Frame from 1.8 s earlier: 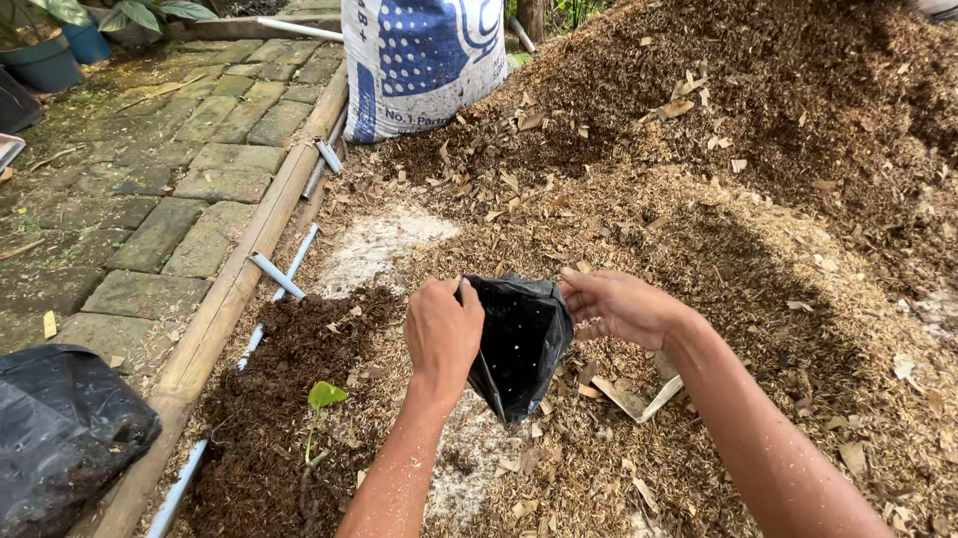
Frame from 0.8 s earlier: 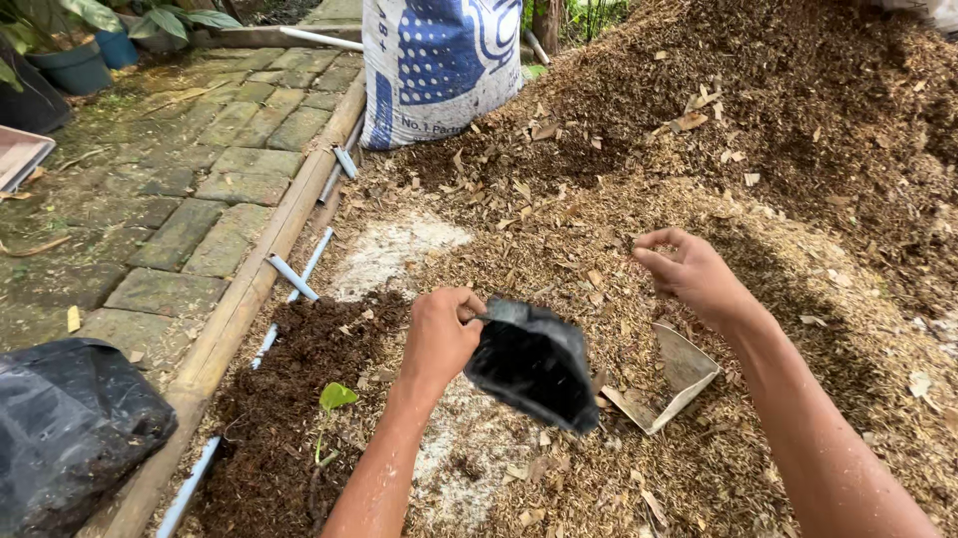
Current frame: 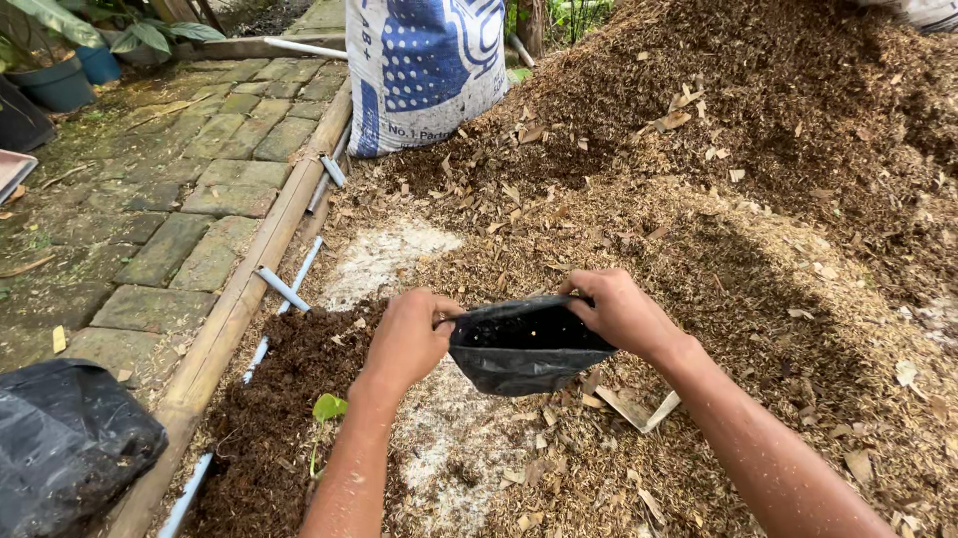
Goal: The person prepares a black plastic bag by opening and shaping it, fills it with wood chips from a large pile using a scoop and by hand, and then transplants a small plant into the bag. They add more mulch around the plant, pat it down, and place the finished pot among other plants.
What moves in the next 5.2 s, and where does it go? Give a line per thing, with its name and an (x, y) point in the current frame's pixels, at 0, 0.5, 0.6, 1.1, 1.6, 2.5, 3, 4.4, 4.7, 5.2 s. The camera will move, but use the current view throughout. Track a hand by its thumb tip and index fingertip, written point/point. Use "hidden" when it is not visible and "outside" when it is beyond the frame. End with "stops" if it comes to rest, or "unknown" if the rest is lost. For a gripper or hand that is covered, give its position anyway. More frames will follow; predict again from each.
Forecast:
small black plastic planting bag: (527, 345) (546, 349) (541, 330) (527, 308) (542, 396) (528, 337) (557, 313) (559, 321) (571, 313) (536, 359)
left hand: (453, 328)/(468, 314) (493, 316)/(490, 324) (477, 315)/(482, 295) (478, 306)/(479, 286) (516, 316)/(522, 316) (476, 302)/(481, 303) (542, 324)/(516, 299) (492, 337)/(507, 320) (532, 342)/(525, 312) (466, 343)/(474, 317)
right hand: (570, 301)/(565, 303) (579, 304)/(576, 302) (583, 293)/(576, 289) (592, 283)/(585, 276) (552, 310)/(554, 311) (567, 297)/(571, 293) (610, 268)/(608, 255) (601, 280)/(592, 276) (620, 287)/(605, 268) (606, 328)/(600, 328)

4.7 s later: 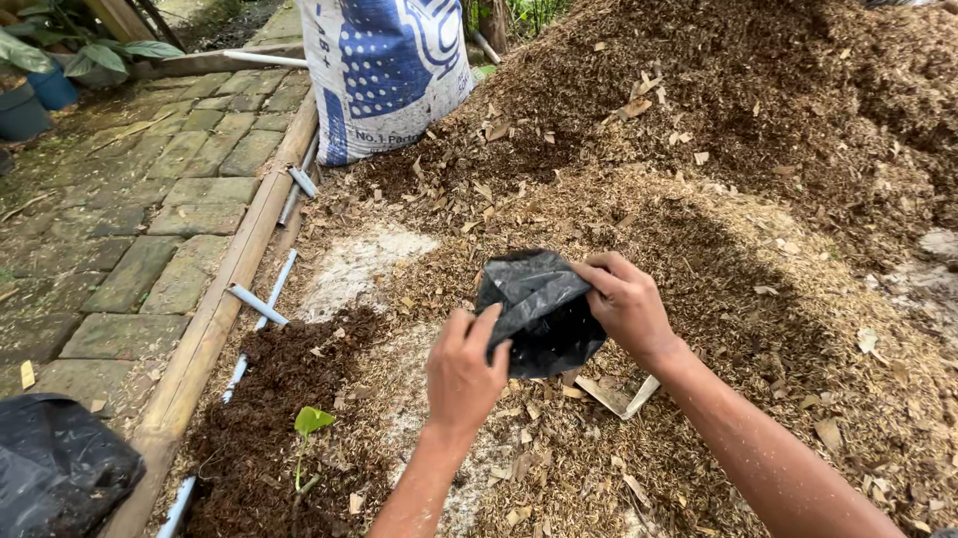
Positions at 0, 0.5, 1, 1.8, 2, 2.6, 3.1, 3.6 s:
small black plastic planting bag: (540, 311) (512, 358) (492, 369) (488, 400) (482, 395) (494, 365) stops
dirty beige scoop: (621, 389) (621, 389) (621, 389) (621, 389) (621, 389) (523, 272) (570, 332) (521, 252)
left hand: (503, 343)/(493, 313) (440, 347)/(446, 320) (451, 398)/(426, 363) (438, 398)/(438, 396) (436, 397)/(420, 383) (454, 343)/(455, 339) (466, 333)/(463, 332) (458, 337)/(458, 334)
right hand: (587, 281)/(571, 263) (580, 321)/(574, 322) (535, 344)/(542, 345) (539, 339)/(565, 348) (639, 348)/(685, 350) (655, 359)/(723, 346) (665, 412)/(651, 431) (598, 333)/(609, 350)

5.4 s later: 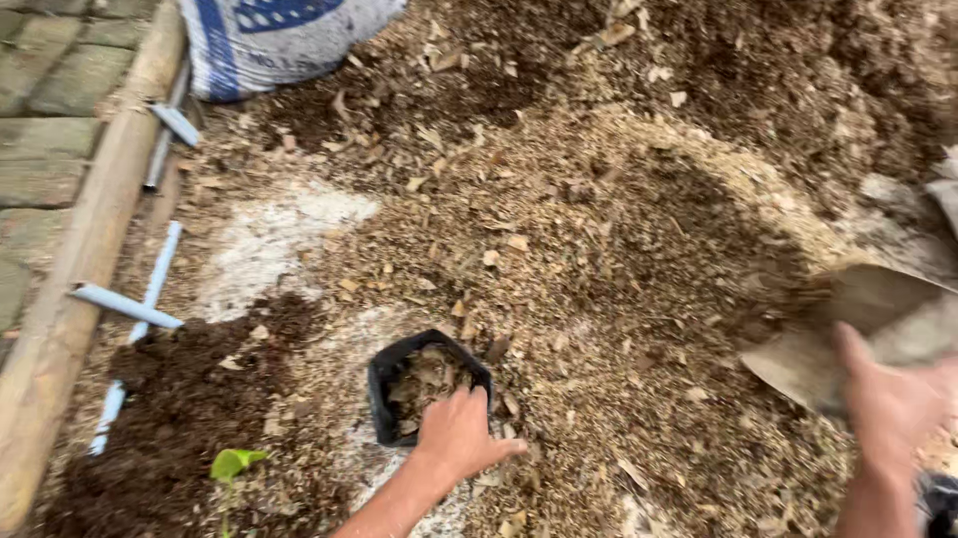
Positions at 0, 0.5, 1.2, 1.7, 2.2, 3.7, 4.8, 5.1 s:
small black plastic planting bag: (428, 387) (458, 388) (453, 416) (459, 407) (440, 418) (443, 410) (416, 419) (421, 420)
dirty beige scoop: (853, 336) (696, 349) (592, 290) (607, 330) (519, 354) (604, 333) stops
left hand: (505, 435)/(473, 413) (524, 416)/(506, 360) (397, 385)/(393, 370) (426, 357)/(427, 353) (421, 349)/(429, 341) (387, 407)/(381, 377) (371, 352)/(363, 376) (365, 400)/(368, 408)
right hand: (845, 328)/outside (695, 358)/(758, 352) (605, 295)/(608, 301) (647, 305)/(639, 317) (528, 320)/(579, 298) (488, 400)/(493, 362) (411, 453)/(397, 388) (403, 460)/(381, 403)

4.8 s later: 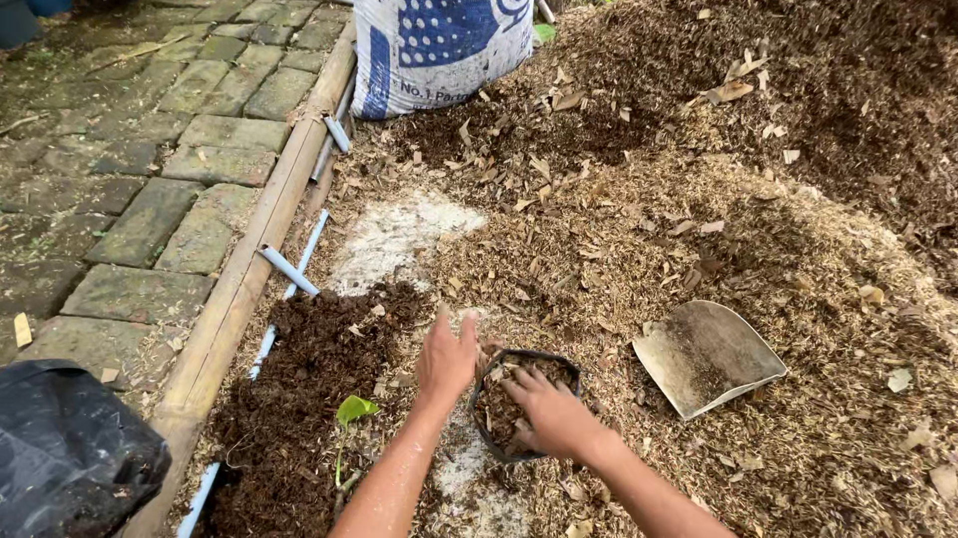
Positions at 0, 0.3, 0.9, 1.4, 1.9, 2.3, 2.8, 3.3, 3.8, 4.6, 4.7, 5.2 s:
small black plastic planting bag: (525, 403) (528, 407) (532, 411) (542, 410) (530, 422) (521, 407) (521, 413) (522, 405) stops
left hand: (491, 339)/(479, 360) (477, 381)/(477, 389) (485, 376)/(479, 358) (554, 364)/(555, 366) (509, 378)/(485, 339) (499, 443)/(497, 465) (477, 434)/(473, 442) (474, 422)/(461, 431) (535, 440)/(523, 429) (526, 436)/(520, 426) (500, 396)/(494, 389) (474, 363)/(480, 366)
right hand: (519, 432)/(511, 374) (509, 438)/(494, 385) (500, 430)/(505, 429) (508, 402)/(537, 364) (528, 411)/(526, 402) (519, 438)/(515, 432) (486, 430)/(483, 418) (493, 419)/(487, 411) (542, 438)/(553, 465) (566, 419)/(563, 441) (540, 410)/(533, 410) (510, 449)/(493, 437)

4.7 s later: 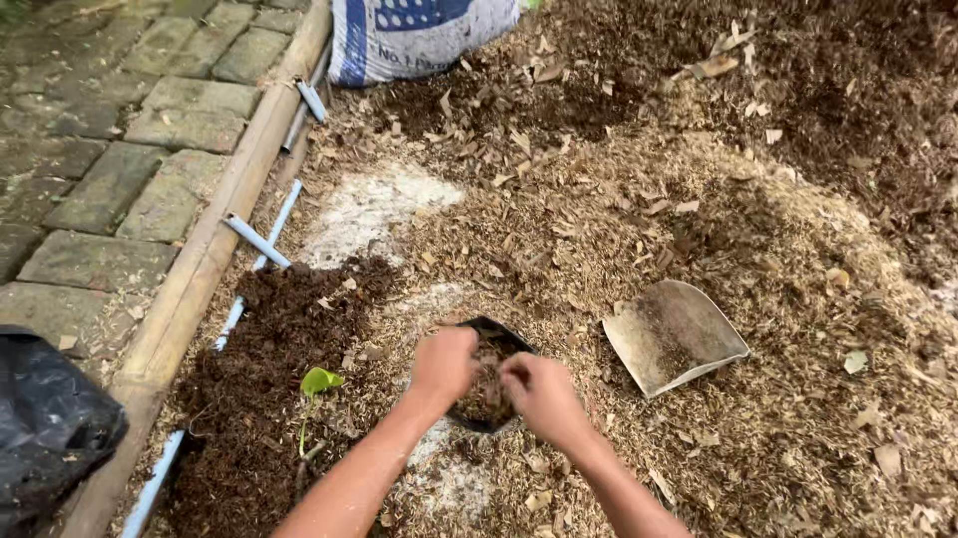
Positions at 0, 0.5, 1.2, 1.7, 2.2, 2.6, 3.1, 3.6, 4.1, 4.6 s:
small seedling with green leaf: (310, 414) (310, 414) (310, 414) (310, 414) (310, 414) (345, 374) (425, 322) (480, 314) (475, 357) (462, 359)
left hand: (473, 364)/(467, 358) (448, 331)/(455, 334) (456, 387)/(427, 336) (438, 372)/(427, 341) (314, 450)/(285, 448) (320, 416)/(306, 412) (454, 350)/(457, 341) (501, 346)/(498, 330) (504, 366)/(493, 348) (495, 376)/(481, 351)
right hand: (509, 378)/(503, 378) (479, 416)/(464, 404) (507, 400)/(486, 384) (516, 400)/(483, 396) (557, 308)/(547, 277) (508, 338)/(511, 311) (476, 387)/(476, 354) (498, 360)/(485, 363) (559, 361)/(552, 349) (541, 372)/(554, 314)

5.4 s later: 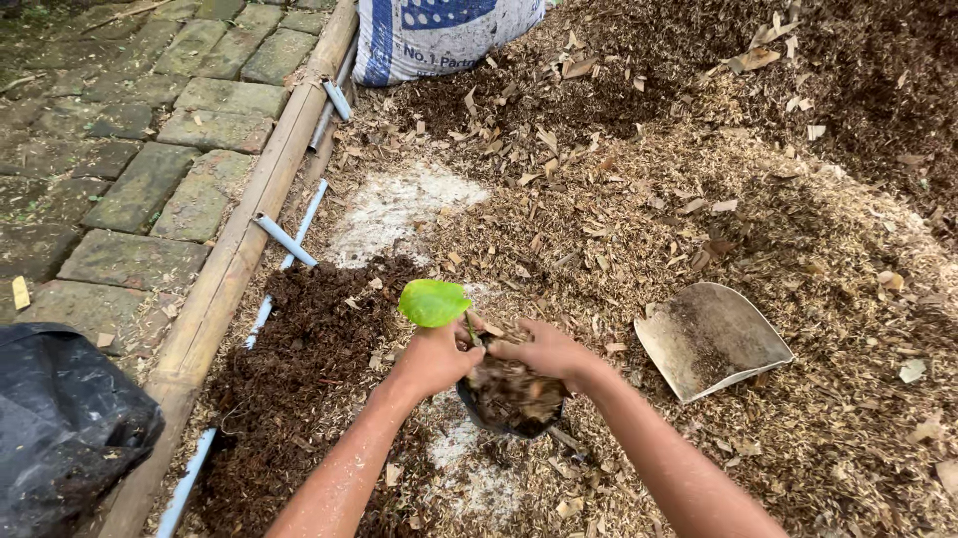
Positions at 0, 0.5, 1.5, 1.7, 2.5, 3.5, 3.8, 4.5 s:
dirty beige scoop: (711, 339) (711, 339) (686, 406) (652, 342) (649, 312) (687, 335) (690, 357) (690, 357)
small seedling with green leaf: (455, 323) (452, 323) (467, 317) (466, 320) (461, 320) (461, 311) (474, 304) (460, 352)
left hand: (481, 352)/(475, 328) (467, 354)/(456, 366) (475, 363)/(474, 347) (480, 365)/(474, 337) (477, 356)/(470, 338) (474, 351)/(472, 334) (481, 339)/(481, 336) (483, 376)/(466, 392)
right hand: (495, 354)/(502, 340) (745, 376)/(835, 409) (700, 414)/(718, 446) (643, 330)/(669, 373) (651, 334)/(661, 343) (690, 332)/(740, 314) (501, 377)/(537, 317) (525, 396)/(505, 341)

